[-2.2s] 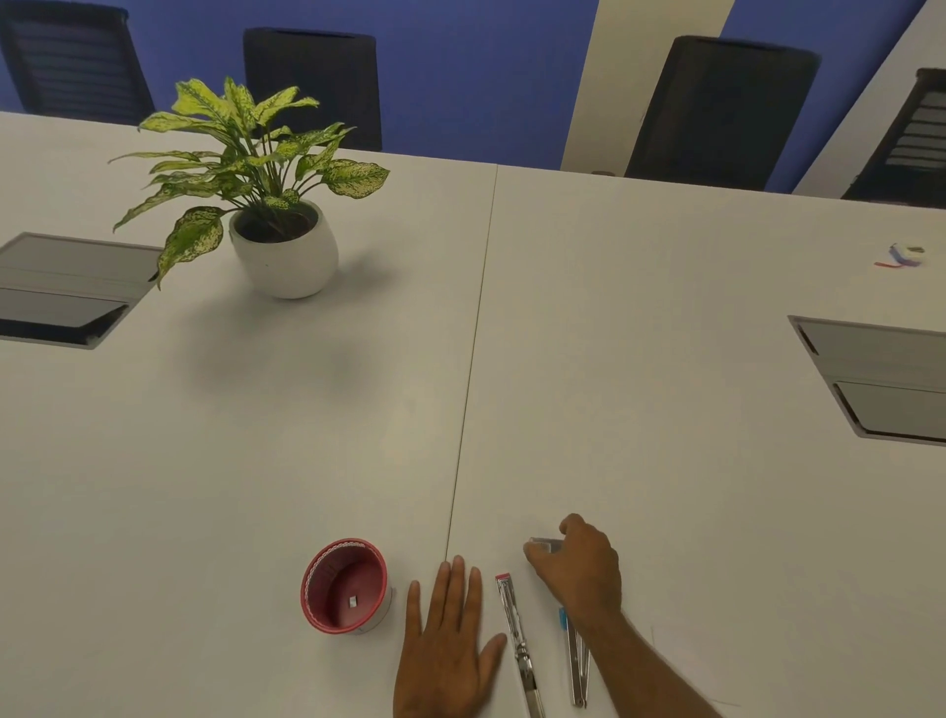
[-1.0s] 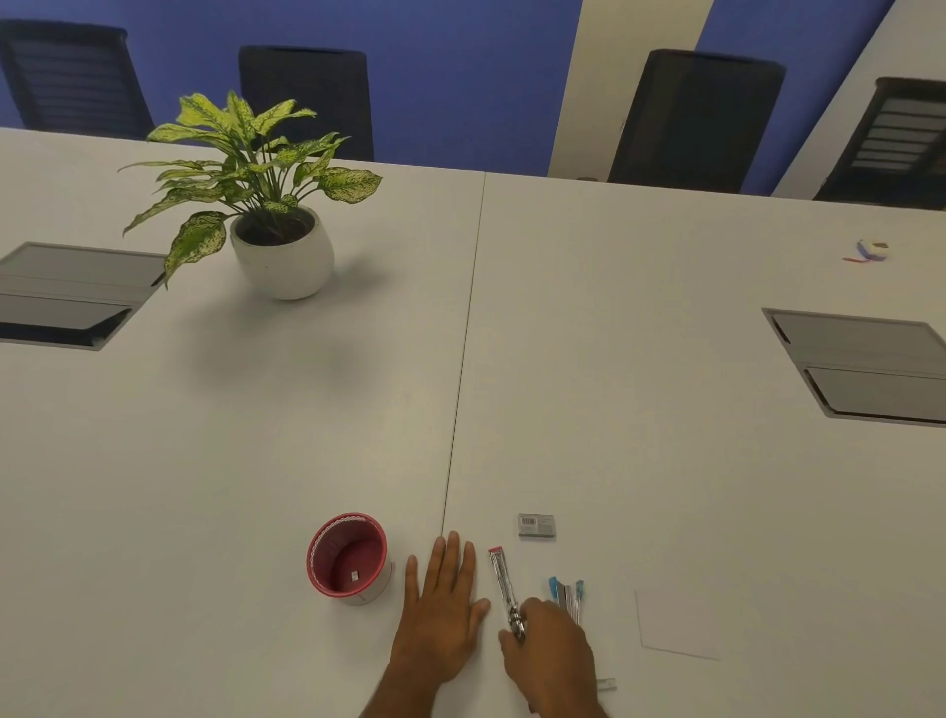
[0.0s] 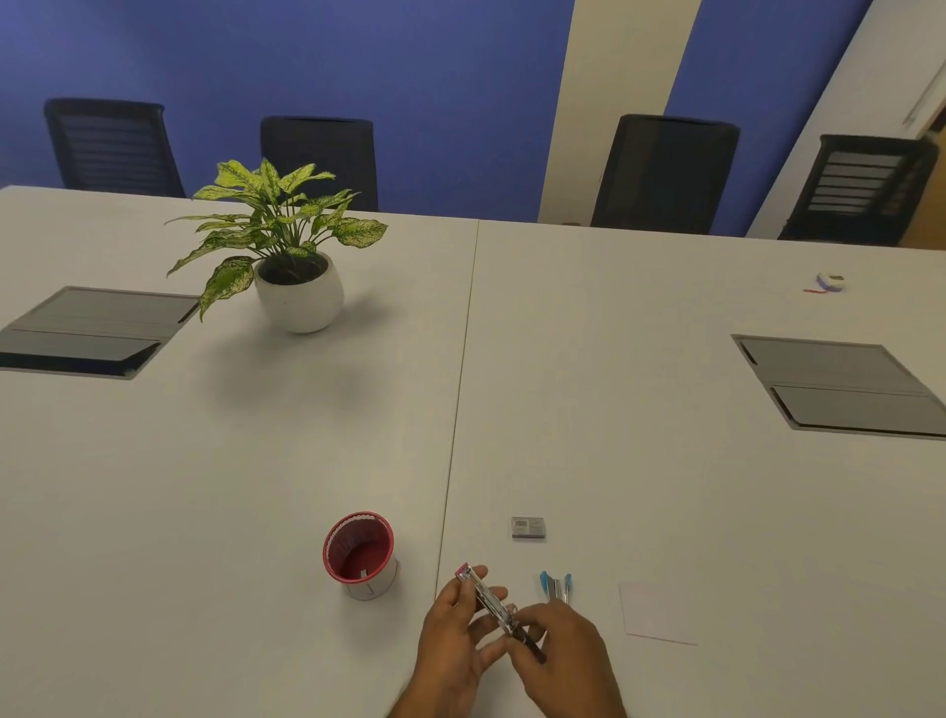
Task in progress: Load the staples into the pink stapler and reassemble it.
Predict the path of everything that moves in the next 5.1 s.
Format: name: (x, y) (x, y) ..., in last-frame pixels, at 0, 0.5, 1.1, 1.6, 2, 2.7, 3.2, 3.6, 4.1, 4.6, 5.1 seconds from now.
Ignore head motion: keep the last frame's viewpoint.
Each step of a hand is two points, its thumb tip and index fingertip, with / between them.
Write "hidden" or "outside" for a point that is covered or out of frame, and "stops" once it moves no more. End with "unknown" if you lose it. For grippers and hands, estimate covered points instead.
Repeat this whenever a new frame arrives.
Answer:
pink stapler: (506, 619) (513, 638) (517, 643) (533, 643) (547, 639) (520, 596) (518, 595) (516, 600) (516, 601) (524, 611) (529, 614)
strip of staples: (594, 667) (594, 667) (594, 670) (580, 623) (566, 581) hidden hidden hidden hidden hidden hidden
left hand: (469, 582)/(492, 575) (464, 587)/(486, 582) (468, 591)/(490, 587) (484, 587)/(504, 582) (499, 587)/(518, 580) (511, 589)/(529, 575) (512, 596)/(528, 579) (512, 600)/(529, 582) (509, 600)/(527, 586) (508, 600)/(509, 577) (516, 615)/(529, 597)
right hand: (498, 640)/(500, 623) (607, 682)/(598, 652) (593, 663)/(593, 671) (609, 648)/(596, 631) (573, 594)/(564, 569) (534, 604)/(532, 579) (534, 610)/(529, 588) (534, 613)/(528, 593) (529, 611)/(523, 593) (543, 632)/(532, 623) (546, 628)/(533, 613)

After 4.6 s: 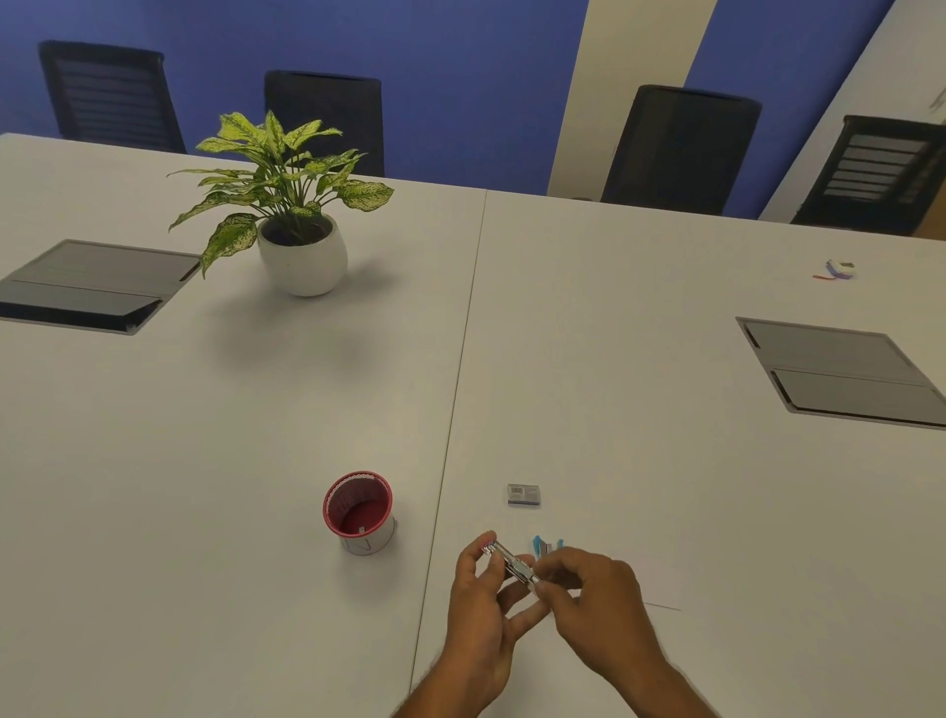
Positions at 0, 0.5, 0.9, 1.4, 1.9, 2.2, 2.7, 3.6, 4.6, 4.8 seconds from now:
pink stapler: (517, 569) (522, 572) (538, 596) (547, 605) (551, 615) (535, 593) (537, 596) (516, 604) stops
left hand: (502, 557)/(504, 536) (510, 571)/(523, 556) (525, 576)/(540, 579) (507, 560)/(516, 540) (511, 563)/(518, 539) (491, 553)/(492, 530) (505, 561)/(515, 538) (462, 518)/(540, 574) (473, 512)/(530, 584) (472, 511)/(529, 581)
right hand: (535, 587)/(525, 578) (538, 584)/(526, 569) (548, 596)/(531, 580) (539, 586)/(534, 551) (529, 590)/(535, 570) (552, 664)/(553, 622) (536, 599)/(541, 575) (510, 609)/(501, 598) (503, 615)/(497, 600) (502, 612)/(497, 596)

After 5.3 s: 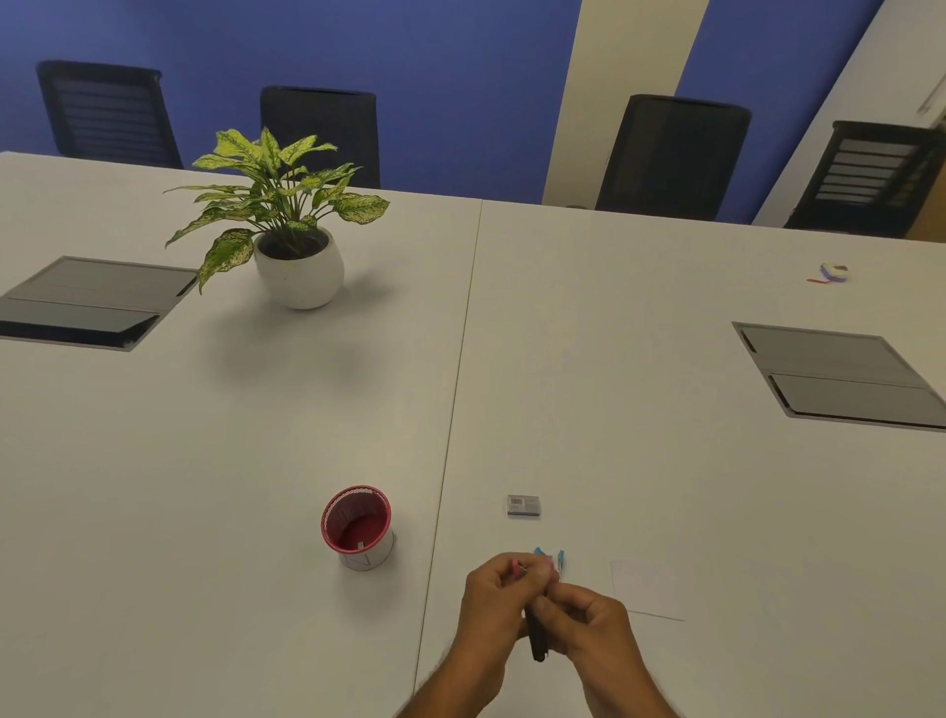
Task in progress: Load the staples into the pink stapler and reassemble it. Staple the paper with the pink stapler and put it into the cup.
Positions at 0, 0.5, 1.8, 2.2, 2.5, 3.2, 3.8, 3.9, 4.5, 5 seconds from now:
pink stapler: (534, 619) (526, 602) (534, 598) (523, 596) (522, 571) (515, 566) (513, 575) (513, 575) (525, 571) (526, 572)
small white paper: (646, 589) (649, 580) (645, 595) (646, 571) (590, 551) (557, 552) (560, 558) (562, 559) (577, 568) (569, 564)
left hand: (546, 569)/(552, 572) (530, 571)/(535, 576) (537, 566)/(544, 571) (554, 564)/(537, 562) (566, 558)/(541, 555) (561, 567)/(542, 564) (553, 576)/(542, 573) (552, 575)/(542, 574) (564, 582)/(552, 577) (558, 574)/(551, 573)
right hand: (532, 599)/(525, 588) (619, 588)/(630, 594) (669, 609)/(680, 613) (666, 594)/(675, 593) (613, 575)/(613, 568) (571, 555)/(566, 548) (568, 564)/(567, 562) (569, 565)/(562, 564) (581, 552)/(571, 556) (568, 550)/(582, 546)

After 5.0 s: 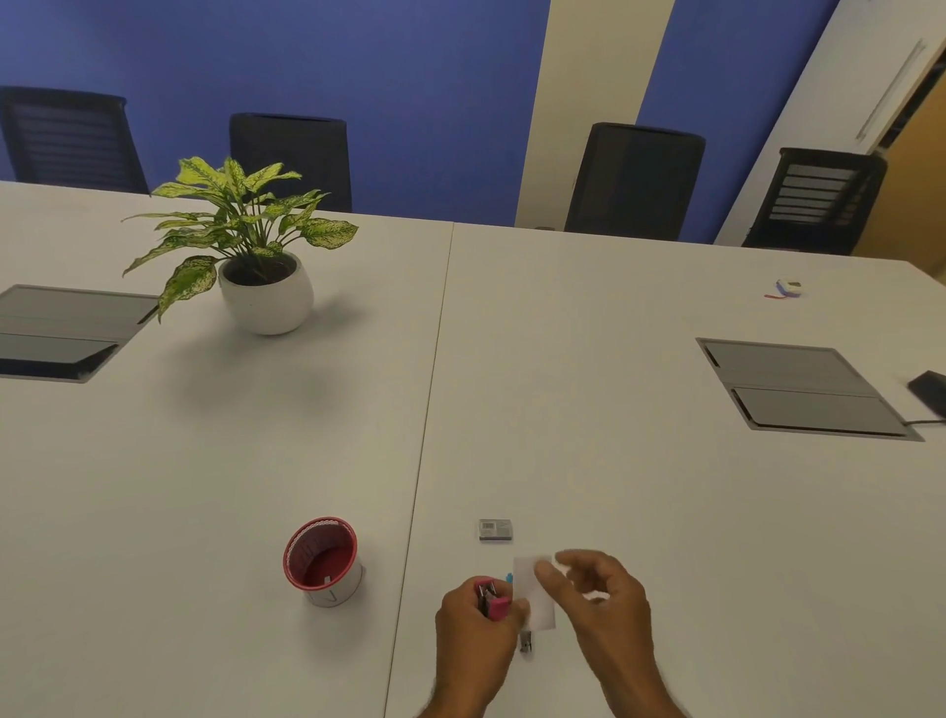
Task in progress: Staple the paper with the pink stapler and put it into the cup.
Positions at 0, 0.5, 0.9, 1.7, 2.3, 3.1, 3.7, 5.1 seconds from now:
pink stapler: (492, 601) (474, 598) (477, 596) (554, 617) (573, 612) (563, 622) (555, 614) (553, 602)
small white paper: (534, 591) (494, 533) (503, 536) (467, 546) (496, 562) (516, 566) (534, 574) (538, 573)
left hand: (525, 601)/(517, 601) (499, 559)/(492, 559) (508, 566)/(501, 561) (457, 555)/(450, 543) (479, 569)/(479, 551) (492, 570)/(497, 549) (509, 566)/(511, 543) (560, 572)/(553, 576)
right hand: (532, 577)/(547, 571) (510, 630)/(522, 608) (480, 637)/(502, 603) (532, 659)/(514, 608) (548, 595)/(540, 584) (539, 595)/(525, 605) (530, 590)/(519, 612) (533, 577)/(521, 595)

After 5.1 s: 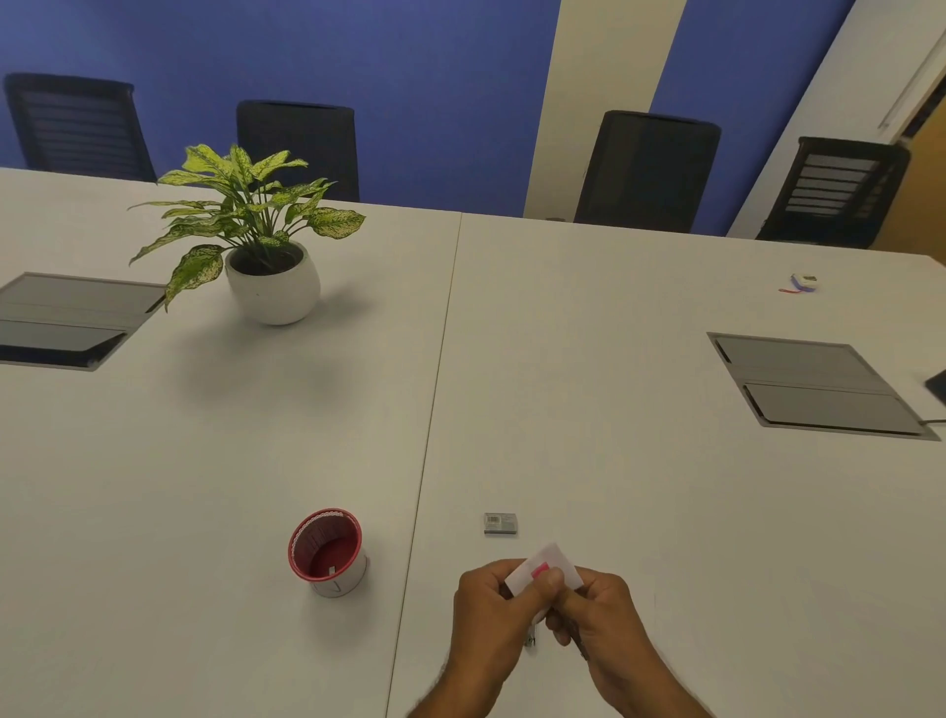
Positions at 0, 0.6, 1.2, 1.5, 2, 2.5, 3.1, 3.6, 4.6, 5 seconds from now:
pink stapler: (559, 600) (559, 609) (566, 638) (594, 631) (585, 647) (635, 616) (651, 618) (655, 627) (549, 626) (489, 626)
small white paper: (544, 570) (544, 572) (547, 578) (540, 571) (548, 571) (548, 568) (568, 561) (572, 561) (448, 542) (312, 526)
left hand: (566, 571)/(559, 574) (550, 573)/(550, 565) (520, 573)/(526, 578) (512, 567)/(518, 572) (502, 540)/(523, 564) (519, 561)/(533, 570) (543, 552)/(549, 550) (545, 552)/(555, 552) (432, 526)/(443, 522) (305, 500)/(306, 492)
right hand: (538, 574)/(526, 591) (539, 572)/(529, 589) (552, 571)/(529, 586) (544, 603)/(542, 590) (569, 581)/(571, 600) (578, 572)/(580, 554) (562, 571)/(577, 540) (567, 555)/(579, 536) (530, 572)/(529, 579) (498, 626)/(499, 605)

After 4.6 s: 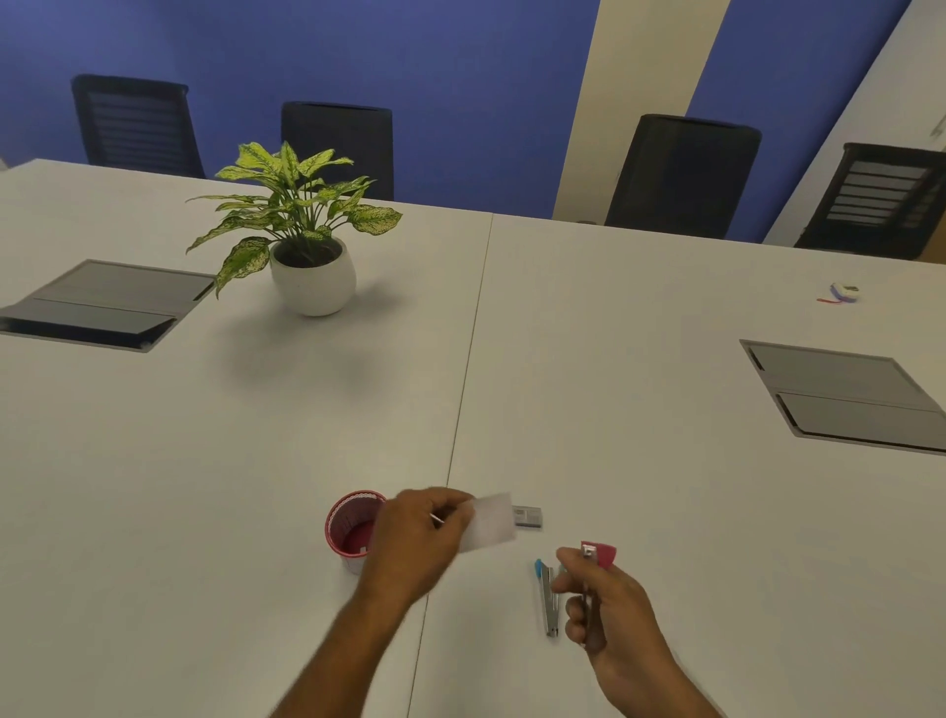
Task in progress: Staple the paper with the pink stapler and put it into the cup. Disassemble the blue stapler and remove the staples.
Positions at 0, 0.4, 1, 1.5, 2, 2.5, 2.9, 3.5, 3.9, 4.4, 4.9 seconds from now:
pink stapler: (594, 589) (525, 598) (492, 567) (492, 556) (511, 557) stops
blue stapler: (548, 598) (548, 598) hidden hidden (545, 558) (554, 561) (562, 540) (573, 550) (585, 545) (573, 562) (579, 570)
small white paper: (483, 523) (352, 502) hidden hidden hidden (373, 534) stops
left hand: (467, 508)/(477, 505) (345, 478)/(346, 472) (354, 518)/(355, 505) (366, 516)/(365, 499) (424, 474)/(418, 480) (521, 579)/(513, 572) (555, 576)/(546, 564) (552, 564)/(564, 543) (560, 561)/(569, 553) (553, 552)/(567, 585) (553, 552)/(563, 580)
right hand: (560, 559)/(559, 565) (524, 612)/(525, 592) (498, 578)/(520, 555) (491, 557)/(524, 542) (529, 594)/(567, 593) (542, 607)/(555, 604) (533, 599)/(555, 596) (555, 572)/(555, 557) (549, 579)/(554, 578) (551, 594)/(549, 593) (546, 595)/(531, 575)

